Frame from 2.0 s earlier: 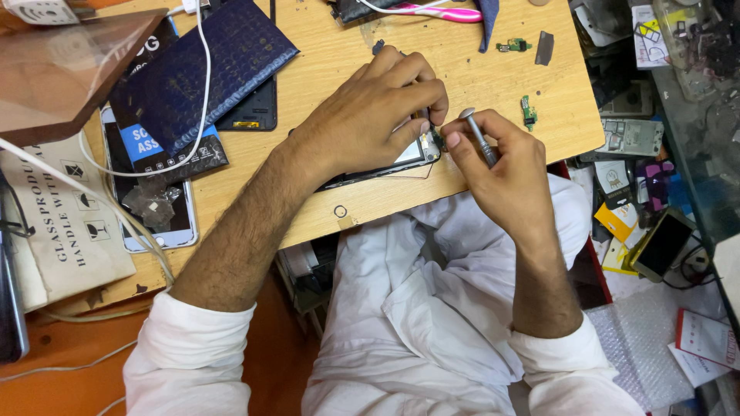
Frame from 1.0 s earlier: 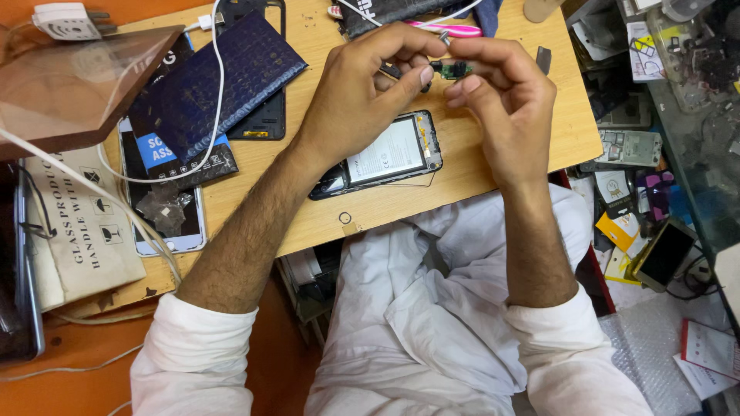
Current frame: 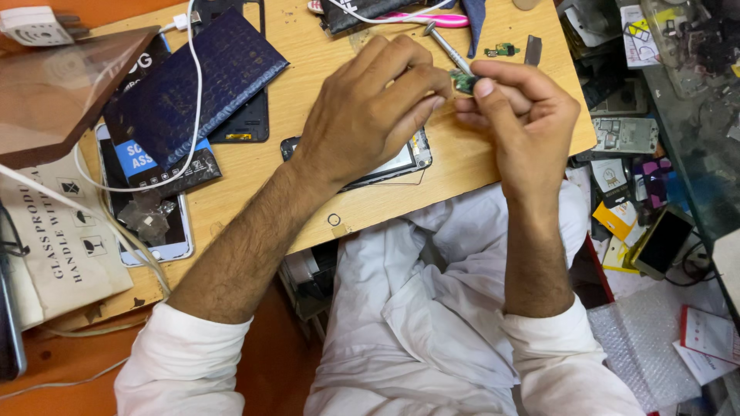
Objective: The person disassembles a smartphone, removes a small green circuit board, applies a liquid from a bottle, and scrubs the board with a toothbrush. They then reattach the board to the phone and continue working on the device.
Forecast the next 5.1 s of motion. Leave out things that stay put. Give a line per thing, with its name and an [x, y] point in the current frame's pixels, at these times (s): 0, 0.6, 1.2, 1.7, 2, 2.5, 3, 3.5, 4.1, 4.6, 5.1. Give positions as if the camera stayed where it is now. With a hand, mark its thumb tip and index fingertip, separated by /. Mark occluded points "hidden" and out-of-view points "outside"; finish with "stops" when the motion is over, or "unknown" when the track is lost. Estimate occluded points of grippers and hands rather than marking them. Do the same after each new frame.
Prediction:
small green circuit board: [465, 82] [508, 109] [458, 132] [427, 140] [420, 152] [426, 177] [444, 204] [444, 118] [442, 119] [446, 124] [446, 124]
small green circuit board: [521, 117] [521, 117] [521, 117] [521, 117] [521, 117] [521, 117] [521, 117] [521, 117] [521, 117] [521, 112] [558, 149]
tiny black rubber cap: hidden hidden hidden hidden hidden hidden hidden [465, 123] [443, 139] stops
left hand: [433, 107]/[437, 90] [453, 127]/[451, 104] [448, 125]/[437, 123] [420, 129]/[406, 130] [420, 132]/[411, 141] [428, 163]/[423, 167] [444, 192]/[441, 194] [431, 111]/[426, 108] [432, 108]/[425, 111] [435, 122]/[425, 117] [438, 116]/[433, 101]
right hand: [487, 82]/[483, 65] [530, 108]/[533, 97] [454, 139]/[468, 118] [436, 152]/[447, 130] [429, 164]/[441, 150] [445, 182]/[446, 175] [471, 205]/[463, 194] [474, 128]/[482, 119] [523, 117]/[532, 101] [531, 118]/[539, 106] [581, 156]/[582, 141]

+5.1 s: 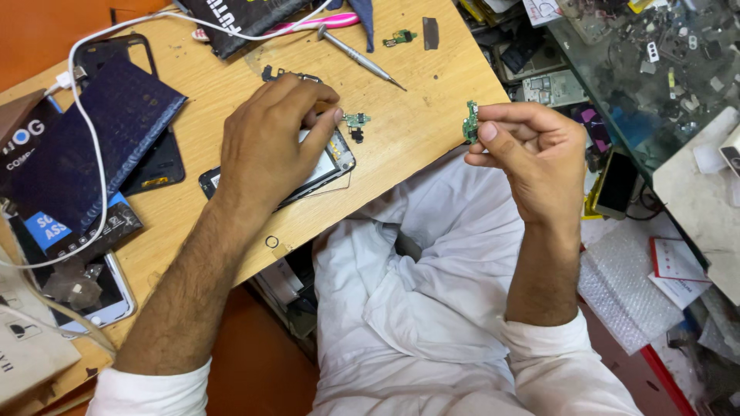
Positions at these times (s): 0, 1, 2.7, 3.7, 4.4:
small green circuit board: [400, 38] [400, 38] [400, 38] [405, 128] [406, 124]
needle-tip squeeze bottle: hidden outside [445, 1] [474, 132] [465, 133]
left hand: [338, 117]/[330, 104] [317, 107]/[308, 101] [352, 142]/[358, 119] [385, 147]/[401, 117] [386, 145]/[401, 116]
right hand: [486, 124]/[485, 109] [662, 103]/[661, 88] outside [468, 133]/[479, 119] [466, 132]/[472, 120]

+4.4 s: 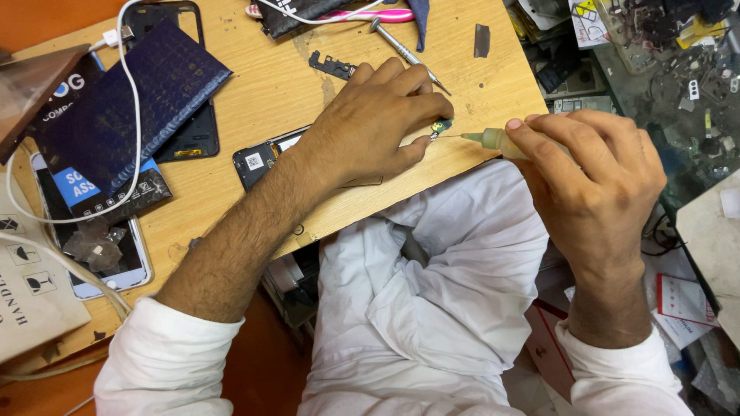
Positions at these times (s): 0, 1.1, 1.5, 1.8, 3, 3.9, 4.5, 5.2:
small green circuit board: [439, 127] [437, 126] [438, 129] [439, 131] [442, 141] [431, 93] [458, 113] hidden
needle-tip squeeze bottle: [516, 142] [545, 143] [547, 145] [551, 156] [553, 129] [451, 5] outside outside
left hand: [421, 145]/[440, 118] [424, 139]/[434, 120] [429, 110]/[425, 106] [433, 98]/[426, 100] [450, 117]/[439, 128] [433, 77]/[434, 82] [453, 105]/[461, 98] [438, 84]/[436, 75]
right hand: [508, 142]/[519, 131] [516, 156]/[548, 118] [517, 159]/[555, 123] [516, 165]/[554, 134] [557, 144]/[574, 125] outside [471, 103]/[464, 86] [704, 216]/[712, 208]

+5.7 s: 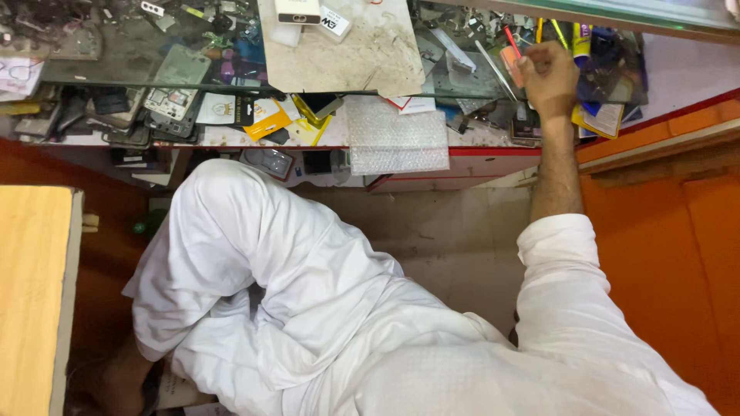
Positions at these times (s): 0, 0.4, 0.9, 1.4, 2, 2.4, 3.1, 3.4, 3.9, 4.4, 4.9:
pink and white toothbrush: outside outside outside outside [18, 217] [116, 246] [105, 254] [105, 251] [119, 264] [141, 276] [108, 253]
left hand: [4, 223]/[1, 214] outside outside outside outside outside outside outside outside outside outside

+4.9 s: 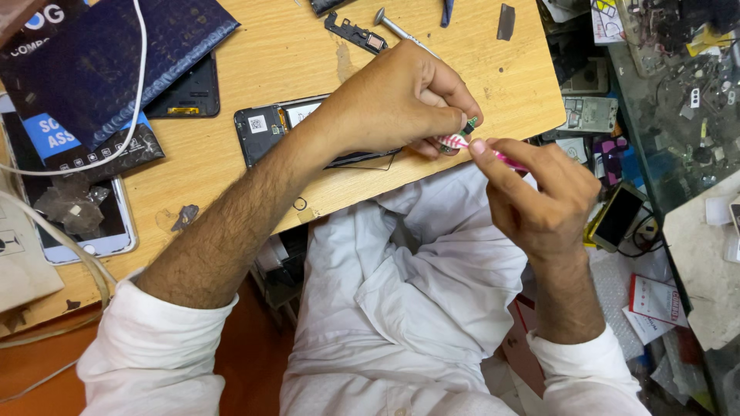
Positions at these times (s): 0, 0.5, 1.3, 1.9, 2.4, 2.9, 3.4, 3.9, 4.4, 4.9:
small green circuit board: [465, 131] [463, 123] [458, 131] [461, 125] [480, 101] [490, 111] [518, 110] stops
pink and white toothbrush: [502, 157] [502, 153] [483, 162] [508, 148] [491, 209] [520, 167] [596, 137] [599, 117] [563, 139] [519, 139]
left hand: [463, 121]/[472, 115] [459, 116]/[466, 112] [457, 118]/[467, 114] [460, 115]/[468, 110] [472, 87]/[486, 83] [483, 98]/[507, 74] [515, 120]/[514, 102] [511, 130]/[527, 102] [503, 128]/[514, 104] [507, 130]/[514, 114]
right hand: [498, 165]/[470, 150] [491, 165]/[465, 151] [495, 159]/[471, 147] [496, 157]/[470, 145] [489, 208]/[479, 192] [481, 150]/[503, 131] [536, 121]/[556, 115] [570, 116]/[562, 101] [562, 148]/[567, 134] [522, 138]/[534, 129]

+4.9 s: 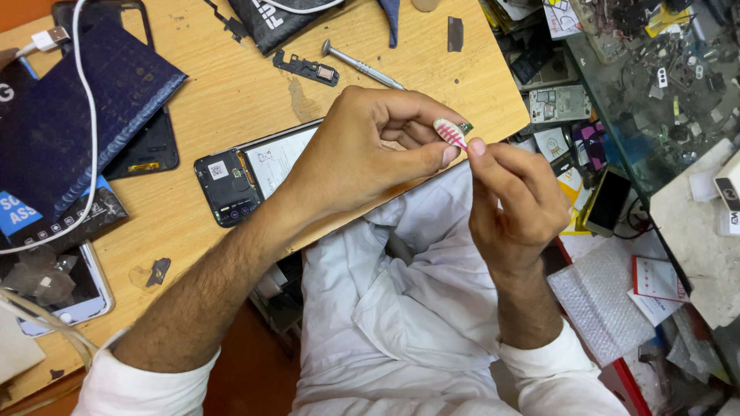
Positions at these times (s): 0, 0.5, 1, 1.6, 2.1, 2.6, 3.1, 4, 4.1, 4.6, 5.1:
small green circuit board: [464, 128] [461, 119] [460, 125] [452, 127] [454, 115] [454, 114] [444, 124] [425, 141] [423, 175] [436, 303] [442, 283]
pink and white toothbrush: [472, 153] [478, 144] [563, 131] [515, 124] [474, 141] [474, 139] [475, 79] [438, 69] stops
left hand: [455, 148]/[462, 128] [447, 142]/[457, 118] [447, 141]/[451, 110] [444, 142]/[457, 119] [441, 135]/[457, 119] [438, 133]/[452, 119] [327, 3]/outside outside/[359, 32] [338, 3]/[350, 10] [367, 22]/[355, 14] [368, 22]/[357, 37]
right hand: [480, 147]/[485, 140] [484, 142]/[487, 132] [565, 131]/[568, 115] [498, 122]/[489, 113] [479, 146]/[483, 131] [477, 140]/[480, 125] [480, 72]/[469, 42] [463, 137]/[452, 115] [463, 170]/[451, 147] [485, 310]/[463, 281] [479, 287]/[474, 262]

